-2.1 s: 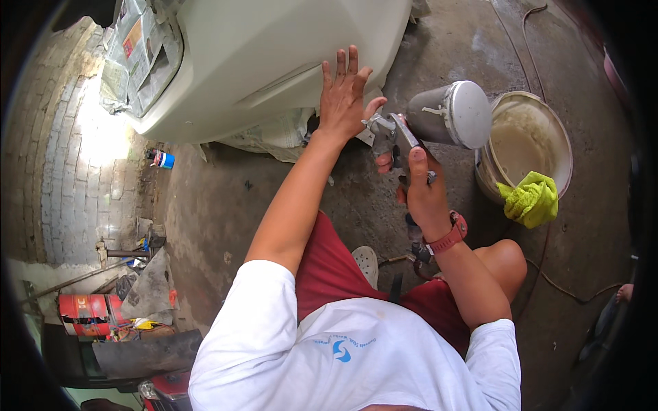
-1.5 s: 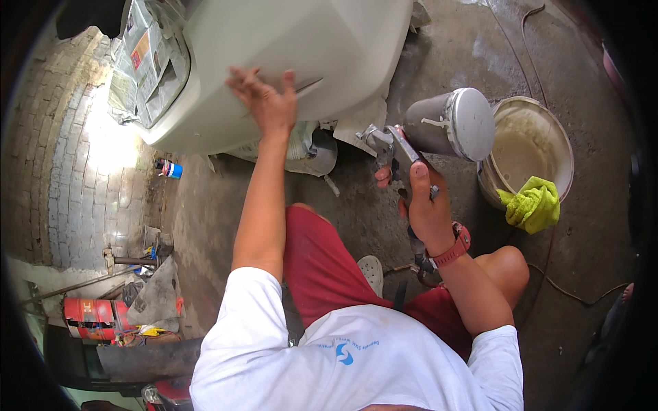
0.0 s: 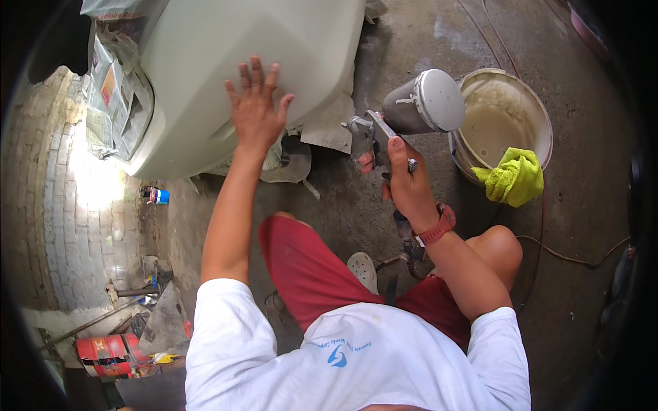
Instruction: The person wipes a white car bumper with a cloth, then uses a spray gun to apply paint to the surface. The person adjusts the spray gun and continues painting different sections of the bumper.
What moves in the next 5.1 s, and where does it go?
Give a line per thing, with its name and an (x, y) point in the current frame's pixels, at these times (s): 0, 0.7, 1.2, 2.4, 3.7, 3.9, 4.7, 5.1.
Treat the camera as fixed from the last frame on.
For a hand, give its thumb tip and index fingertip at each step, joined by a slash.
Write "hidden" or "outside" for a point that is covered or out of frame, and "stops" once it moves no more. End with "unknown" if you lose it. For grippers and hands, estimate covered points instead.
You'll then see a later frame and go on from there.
metal spray gun with paint cup: (396, 118) (371, 140) (377, 147) (406, 128) (414, 107) (433, 96) (387, 109) (354, 134)
left hand: (290, 96)/(274, 63) (376, 220)/(388, 212) (382, 218)/(388, 209) (397, 211)/(402, 198) (407, 193)/(413, 185) (416, 180)/(424, 177) (395, 202)/(399, 189) (356, 253)/(353, 231)
right hand: (394, 135)/(373, 121) (364, 157)/(357, 150) (365, 157)/(360, 156) (392, 149)/(384, 130) (407, 118)/(387, 120) (428, 110)/(402, 119) (386, 127)/(364, 141) (351, 153)/(336, 146)

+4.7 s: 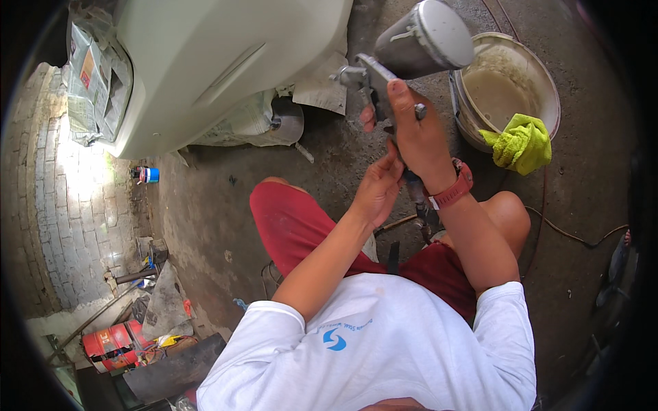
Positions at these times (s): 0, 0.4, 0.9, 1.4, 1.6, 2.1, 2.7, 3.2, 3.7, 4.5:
metal spray gun with paint cup: (391, 62) (356, 86) (359, 85) (414, 68) (405, 63) (371, 69) outside (245, 33) outside (197, 32)
left hand: (399, 164)/(403, 149) (358, 219)/(353, 195) (310, 227)/(305, 210) (308, 228)/(304, 211) (308, 227)/(304, 211) (311, 227)/(308, 211) (322, 222)/(317, 205) (326, 219)/(319, 204) unknown
right hand: (394, 77)/(366, 95) (354, 106)/(335, 101) (354, 104)/(338, 97) (430, 53)/(401, 59) (409, 57)/(387, 52) (370, 84)/(349, 80) (399, 1)/(356, 34) (239, 43)/(248, 84) outside (181, 23)/(223, 65)

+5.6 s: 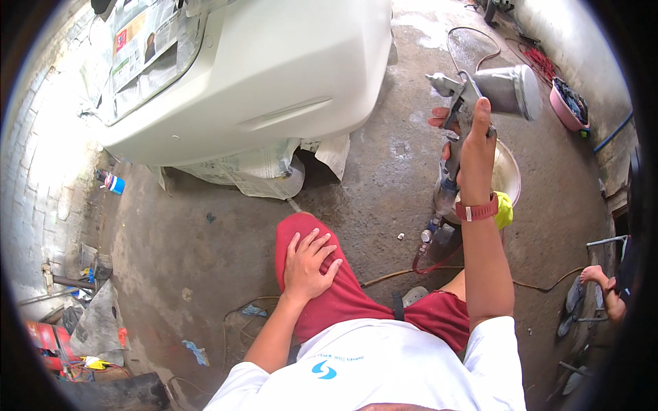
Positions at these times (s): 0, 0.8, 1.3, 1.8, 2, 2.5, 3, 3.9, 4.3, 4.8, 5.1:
metal spray gun with paint cup: (473, 95) (453, 80) (450, 143) (409, 148) (436, 132) (450, 130) (392, 163) (392, 174) (378, 171) (439, 150) (439, 147)
left hand: (339, 262)/(334, 248) (339, 262)/(333, 249) (340, 262)/(334, 248) (337, 263)/(333, 248) (338, 262)/(333, 248) (338, 263)/(334, 248) (336, 262)/(331, 249) (378, 245)/(383, 236) (376, 244)/(380, 236) (413, 207)/(414, 205) (412, 204)/(413, 200)
right hand: (485, 97)/(450, 101) (471, 79)/(432, 92) (457, 152)/(426, 152) (418, 156)/(392, 162) (444, 137)/(418, 143) (455, 132)/(427, 139) (397, 176)/(373, 180) (398, 189)/(388, 171) (387, 183)/(368, 173) (436, 156)/(429, 145) (438, 153)/(429, 142)

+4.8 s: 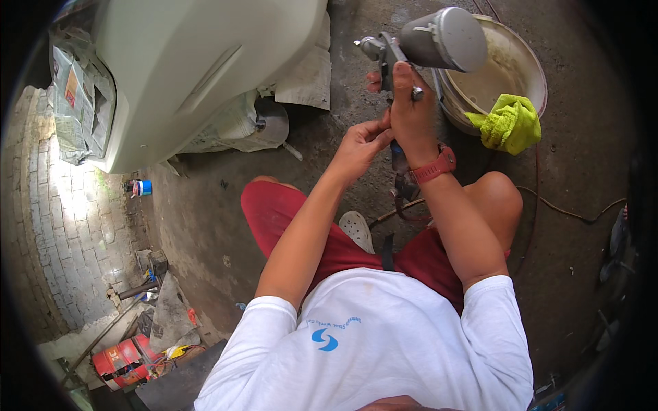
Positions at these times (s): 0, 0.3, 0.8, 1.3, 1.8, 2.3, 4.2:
metal spray gun with paint cup: (406, 51) (404, 47) (332, 90) (350, 75) (342, 65) (339, 70) (377, 42)
left hand: (393, 133)/(399, 129) (391, 129)/(397, 121) (319, 201)/(313, 179) (309, 168)/(280, 136) (305, 91)/(269, 51) (295, 95)/(272, 46) unknown
right hand: (393, 63)/(387, 49) (392, 58)/(386, 45) (330, 111)/(317, 103) (339, 99)/(335, 80) (330, 86)/(325, 71) (326, 93)/(320, 78) (377, 53)/(357, 64)

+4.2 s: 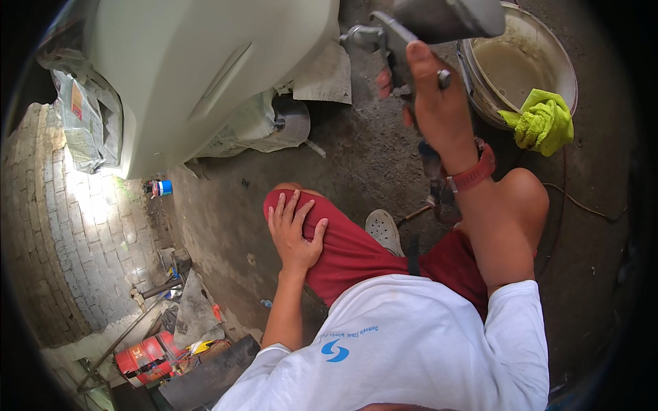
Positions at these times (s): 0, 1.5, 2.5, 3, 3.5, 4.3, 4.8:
metal spray gun with paint cup: (406, 31) (404, 94) hidden outside outside (158, 358) (141, 273)
right hand: (409, 44)/(383, 55) (397, 121)/(387, 95) unknown

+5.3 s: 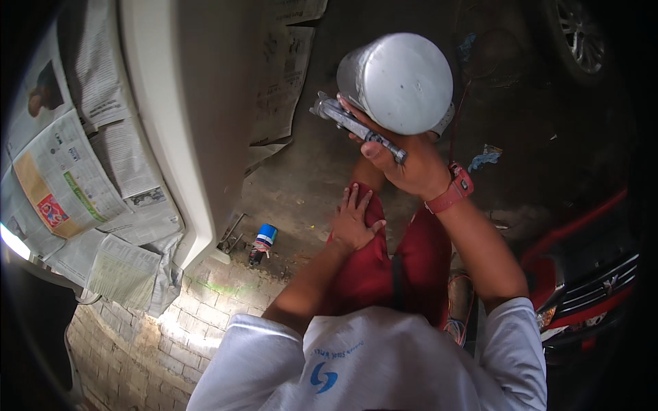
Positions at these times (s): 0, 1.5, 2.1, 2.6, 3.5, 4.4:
metal spray gun with paint cup: (372, 105) (360, 53) (373, 68) outside (365, 43) outside
left hand: (384, 225)/(369, 192) (393, 220)/(381, 196) (392, 218)/(380, 195) (392, 216)/(379, 195) (384, 214)/(374, 190) (376, 203)/(365, 181)
right hand: (360, 150)/(346, 106) (352, 107)/(337, 81) (364, 133)/(338, 85) outside (361, 75)/(346, 57) outside

